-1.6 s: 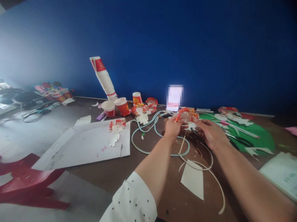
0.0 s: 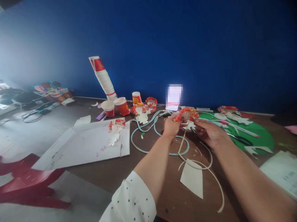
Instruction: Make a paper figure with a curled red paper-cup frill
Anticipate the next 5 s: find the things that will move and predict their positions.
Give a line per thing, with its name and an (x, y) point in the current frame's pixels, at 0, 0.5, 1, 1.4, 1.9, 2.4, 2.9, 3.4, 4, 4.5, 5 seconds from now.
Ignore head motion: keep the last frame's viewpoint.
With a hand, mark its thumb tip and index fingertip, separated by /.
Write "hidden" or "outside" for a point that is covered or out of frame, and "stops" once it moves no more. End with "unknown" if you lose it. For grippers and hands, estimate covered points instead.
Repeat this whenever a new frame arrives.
left hand: (186, 117)/(183, 116) (186, 118)/(185, 118) (183, 117)/(182, 117) (185, 120)/(186, 119) (186, 119)/(185, 119) (187, 119)/(185, 120) (188, 121)/(187, 120) (188, 122)/(188, 121) (188, 120)/(187, 121) (185, 119)/(185, 119) (185, 118)/(184, 119)

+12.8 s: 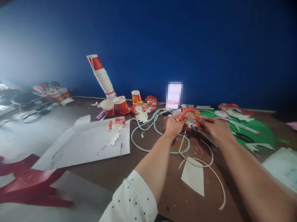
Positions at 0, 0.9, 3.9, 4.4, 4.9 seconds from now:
paper figure with curled red frill: (190, 117) (189, 117) (196, 119) stops
left hand: (190, 117)/(187, 117) (187, 119)/(187, 118) (201, 123)/(195, 121) (200, 124)/(194, 122) (194, 120)/(195, 111)

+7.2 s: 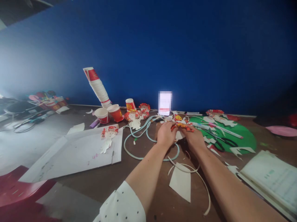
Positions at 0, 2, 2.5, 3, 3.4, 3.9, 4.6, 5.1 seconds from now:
paper figure with curled red frill: (181, 129) (179, 135) (180, 135) (179, 139) stops
left hand: (176, 128)/(177, 123) (179, 128)/(182, 126) (179, 130)/(184, 122) (182, 130)/(185, 126) (181, 129)/(182, 127) (180, 128)/(182, 126) (179, 128)/(176, 127) (181, 130)/(178, 128)
right hand: (181, 127)/(180, 124) (177, 132)/(175, 129) (178, 133)/(178, 134) (178, 133)/(177, 132) (177, 131)/(175, 130) (176, 130)/(173, 128) (175, 130)/(172, 126) (178, 132)/(174, 127)

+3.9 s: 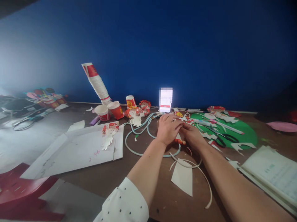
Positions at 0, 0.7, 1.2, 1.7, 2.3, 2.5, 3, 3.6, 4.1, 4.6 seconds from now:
paper figure with curled red frill: (179, 138) (178, 137) (178, 136) (177, 136) (178, 135) (177, 135) (175, 133) (174, 133) (178, 133) (177, 133)
left hand: (182, 124)/(184, 122) (180, 125)/(177, 124) (182, 126)/(179, 124) (178, 124)/(177, 123) (177, 123)/(176, 124) (176, 123)/(175, 124) (176, 112)/(172, 106) (179, 105)/(171, 97) (179, 121)/(179, 118) (178, 123)/(179, 122)

